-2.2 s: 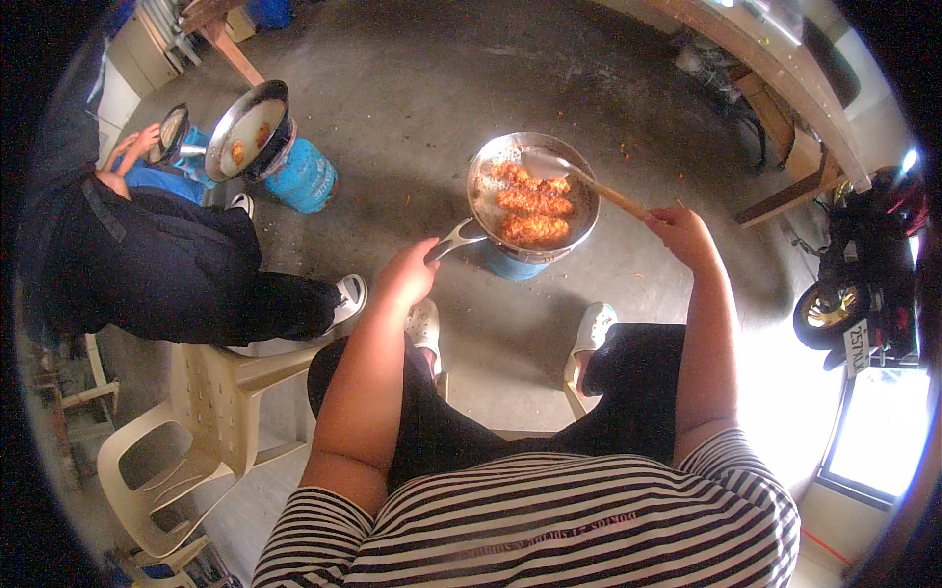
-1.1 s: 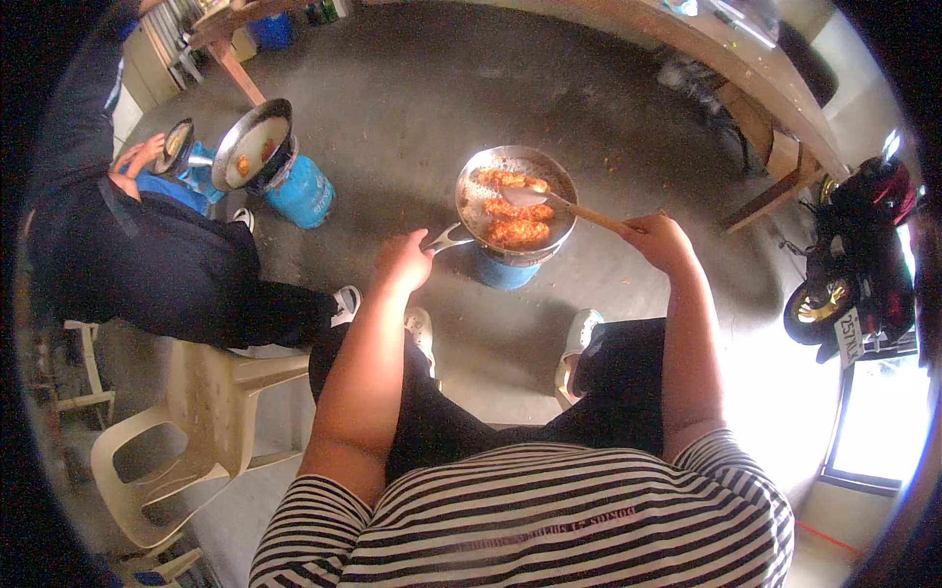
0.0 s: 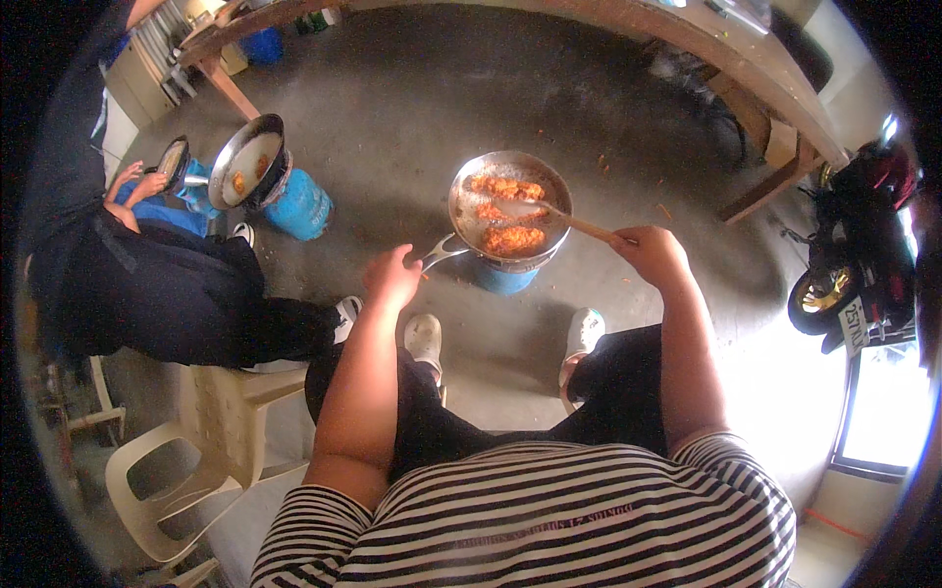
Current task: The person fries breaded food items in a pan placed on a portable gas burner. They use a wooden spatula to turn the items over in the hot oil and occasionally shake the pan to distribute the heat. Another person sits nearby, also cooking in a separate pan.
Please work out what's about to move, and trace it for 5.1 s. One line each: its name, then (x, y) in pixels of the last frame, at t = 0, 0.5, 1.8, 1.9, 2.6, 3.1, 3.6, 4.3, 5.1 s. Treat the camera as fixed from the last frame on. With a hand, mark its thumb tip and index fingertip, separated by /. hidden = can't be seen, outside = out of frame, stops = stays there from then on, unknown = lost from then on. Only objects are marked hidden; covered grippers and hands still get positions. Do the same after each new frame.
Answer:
wooden-handled metal spatula: (571, 222) (585, 205) (578, 240) (577, 243) (578, 242) (570, 216) (583, 199) (575, 199) (571, 202)
left hand: (418, 262)/(406, 246) (417, 267)/(405, 252) (418, 268)/(407, 255) (417, 268)/(405, 255) (418, 268)/(407, 255) (417, 270)/(407, 256) (417, 269)/(406, 256) (426, 268)/(415, 254) (442, 255)/(438, 245)

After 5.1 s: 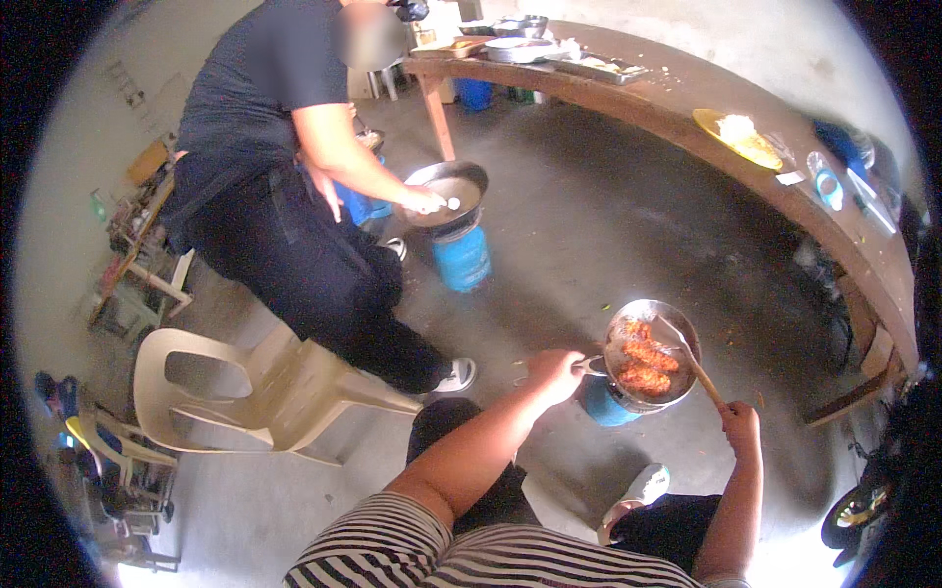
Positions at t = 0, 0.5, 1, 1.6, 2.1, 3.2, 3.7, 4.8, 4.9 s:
left hand: (583, 369)/(582, 360) (581, 365)/(580, 354) (577, 363)/(576, 355) (574, 358)/(573, 350) (568, 357)/(569, 349) (563, 350)/(563, 344) (563, 350)/(563, 344) (568, 343)/(567, 340) (569, 344)/(566, 342)

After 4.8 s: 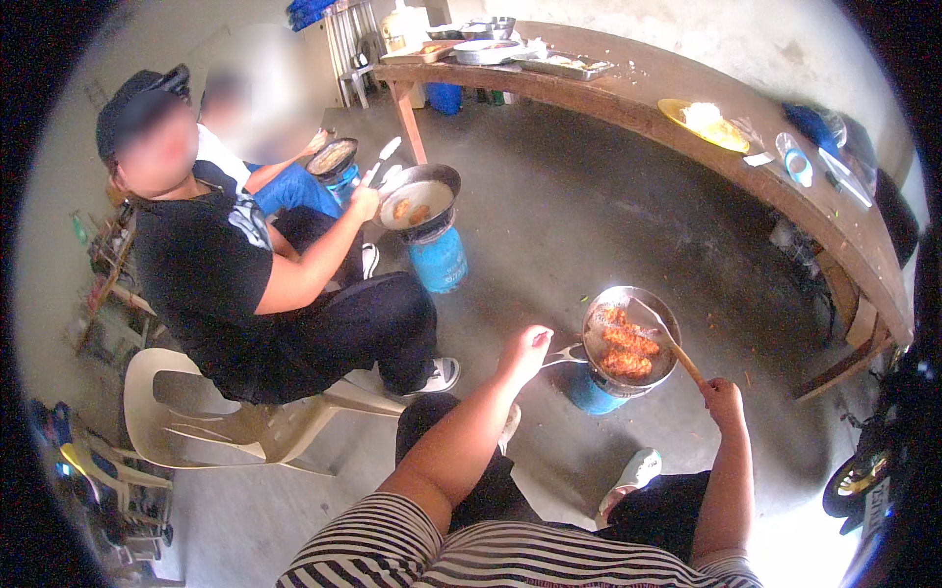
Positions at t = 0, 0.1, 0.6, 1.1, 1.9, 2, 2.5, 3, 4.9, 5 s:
wooden-handled metal spatula: (679, 353) (679, 352) (680, 348) (668, 139) (619, 85) (619, 87) (602, 108) (614, 92) (675, 345) (675, 346)
left hand: (548, 334)/(548, 331) (550, 334)/(547, 333) (556, 331)/(543, 342) (584, 337)/(576, 346) (607, 357)/(601, 359) (608, 359)/(600, 360) (591, 349)/(583, 355) (581, 337)/(572, 343) (543, 337)/(549, 330) (544, 337)/(550, 331)
right hand: (700, 385)/(706, 392) (700, 385)/(707, 392) (703, 381)/(703, 394) (674, 171)/(673, 181) (619, 106)/(627, 100) (623, 114)/(627, 106) (614, 144)/(616, 125) (632, 133)/(634, 111) (693, 384)/(683, 394) (693, 384)/(683, 394)

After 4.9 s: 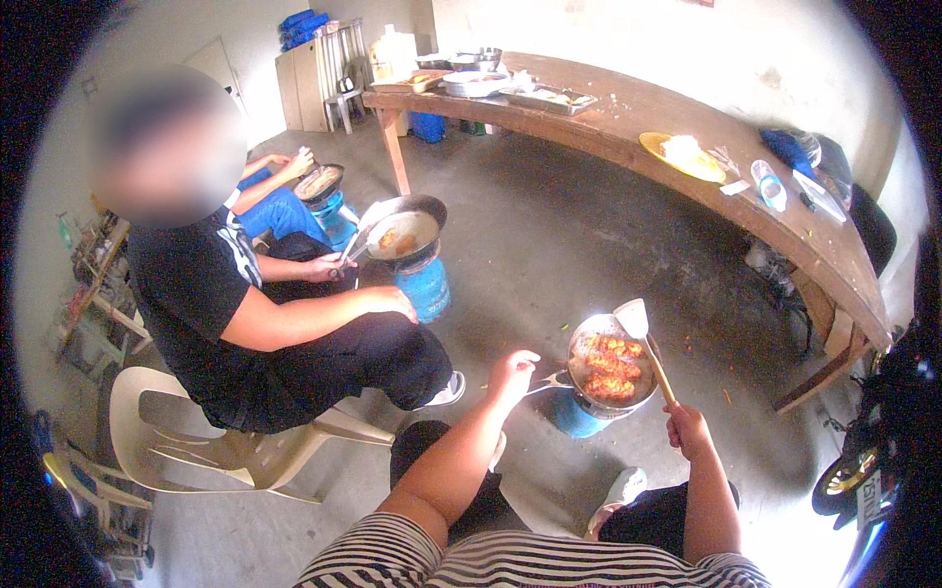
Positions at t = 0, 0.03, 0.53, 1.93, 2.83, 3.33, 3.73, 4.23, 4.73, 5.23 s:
wooden-handled metal spatula: (656, 367) (657, 368) (650, 374) (676, 398) (666, 410) (664, 407) (664, 409) (663, 408) (668, 408) (663, 372)
left hand: (530, 364)/(535, 358) (531, 364)/(536, 358) (531, 365)/(536, 360) outside (210, 479)/(225, 418) (147, 485)/(159, 433) (125, 471)/(143, 421) (102, 460)/(118, 416) (83, 467)/(96, 423) unknown
right hand: (675, 402)/(666, 413) (675, 402)/(666, 413) (672, 405)/(662, 417) (679, 431)/(671, 442) (683, 435)/(674, 449) (682, 432)/(674, 446) (680, 431)/(672, 446) (679, 433)/(671, 446) (679, 432)/(671, 447) (677, 407)/(670, 419)

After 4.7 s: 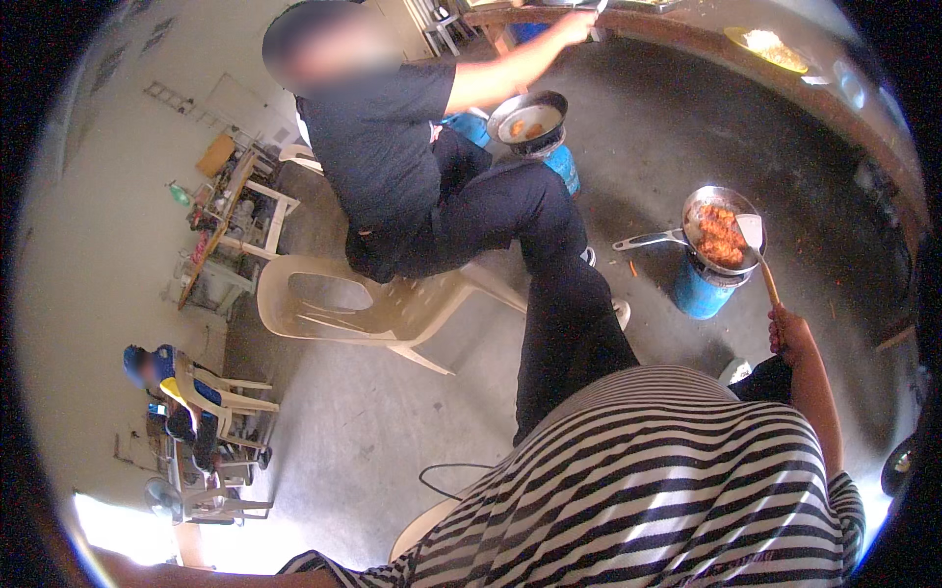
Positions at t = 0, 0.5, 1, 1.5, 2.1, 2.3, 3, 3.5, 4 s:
wooden-handled metal spatula: (767, 275) (759, 233) (690, 25) (665, 7) (729, 89) (753, 196) (758, 240) (754, 248) (754, 254)
right hand: (777, 301)/(770, 317) (773, 268)/(768, 281) (702, 49)/(708, 63) (674, 19)/(683, 25) (746, 123)/(749, 140) (769, 232)/(766, 240) (757, 276)/(752, 288) (756, 281)/(752, 296) (755, 292)/(757, 295)

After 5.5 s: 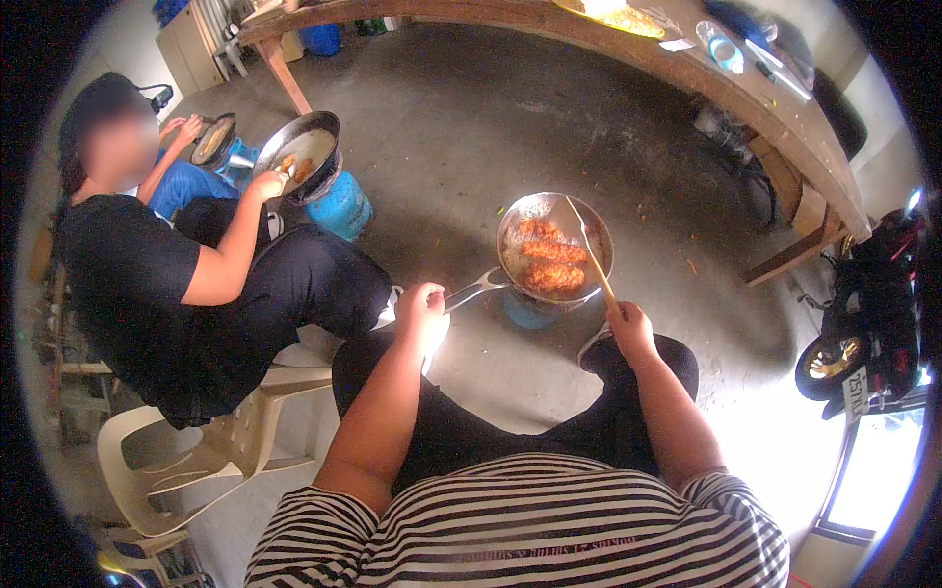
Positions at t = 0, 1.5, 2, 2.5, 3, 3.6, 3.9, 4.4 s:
wooden-handled metal spatula: (595, 265) (546, 223) (537, 196) (540, 218) (550, 221) (540, 238) (557, 231) (564, 254)
left hand: (439, 294)/(438, 289) (466, 309)/(454, 294) (468, 309)/(462, 291) (466, 308)/(459, 289) (466, 308)/(459, 289) (455, 309)/(447, 292) (444, 294)/(437, 288) (419, 279)/(416, 281)
right hand: (608, 311)/(613, 309) (554, 202)/(563, 202) (550, 171)/(561, 171) (551, 200)/(560, 199) (569, 206)/(579, 204) (546, 233)/(555, 225) (565, 226)/(573, 219) (572, 251)/(578, 245)

